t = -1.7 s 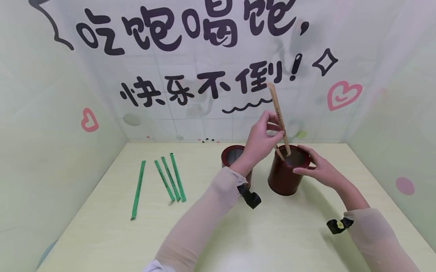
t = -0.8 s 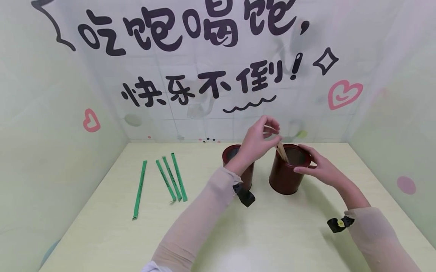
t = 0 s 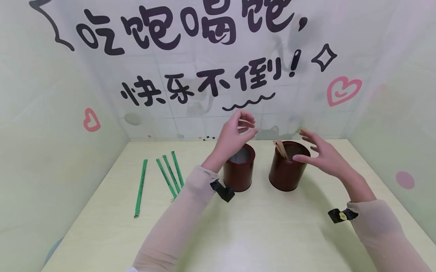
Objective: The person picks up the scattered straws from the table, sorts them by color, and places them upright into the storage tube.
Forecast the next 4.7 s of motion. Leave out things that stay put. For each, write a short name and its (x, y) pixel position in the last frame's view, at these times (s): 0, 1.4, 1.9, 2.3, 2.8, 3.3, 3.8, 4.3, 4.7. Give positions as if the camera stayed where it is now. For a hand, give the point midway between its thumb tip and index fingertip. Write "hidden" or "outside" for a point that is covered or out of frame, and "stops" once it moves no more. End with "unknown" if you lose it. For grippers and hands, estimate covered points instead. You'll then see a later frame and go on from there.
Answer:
green wrapped straw: (141, 188) (141, 188) (141, 188) (141, 188) (141, 188) (140, 190) (145, 188) (148, 168) (160, 149)
left hand: (249, 124) (182, 133) (154, 141) (134, 151) (128, 169) (132, 186) (140, 187) (143, 169) (156, 153)
right hand: (290, 143) (232, 152) (234, 151) (236, 153) stops

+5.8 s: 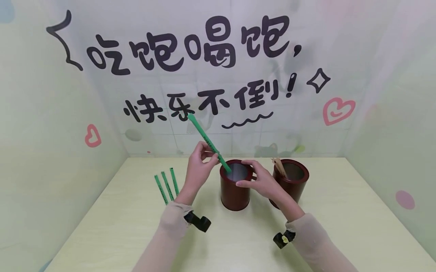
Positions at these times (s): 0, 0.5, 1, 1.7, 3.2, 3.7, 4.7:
green wrapped straw: (210, 144) (222, 173) stops
green wrapped straw: (163, 193) (163, 193) (163, 193) (163, 193) (159, 195) (163, 184) (183, 156)
left hand: (209, 152) (212, 154) (191, 154) (156, 164) (154, 191) (158, 179) (179, 155)

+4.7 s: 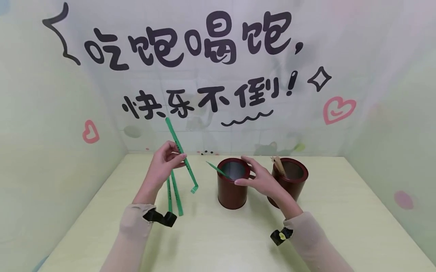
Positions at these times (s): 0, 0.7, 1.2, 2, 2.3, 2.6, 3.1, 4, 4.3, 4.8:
green wrapped straw: (182, 153) (205, 145) (220, 166) stops
left hand: (178, 153) (202, 146) (207, 147) (172, 145) (163, 154) (156, 163) (155, 176) (159, 189) stops

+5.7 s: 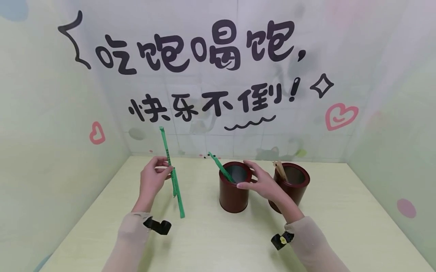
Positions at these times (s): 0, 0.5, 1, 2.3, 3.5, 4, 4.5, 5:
green wrapped straw: (169, 161) (184, 148) (202, 146) (223, 170) stops
green wrapped straw: (178, 193) (178, 193) (178, 193) (178, 193) (178, 193) (180, 191) (175, 183) (180, 157)
left hand: (164, 163) (182, 152) (201, 150) (187, 154) (167, 183) (171, 190) (170, 177) (177, 157)

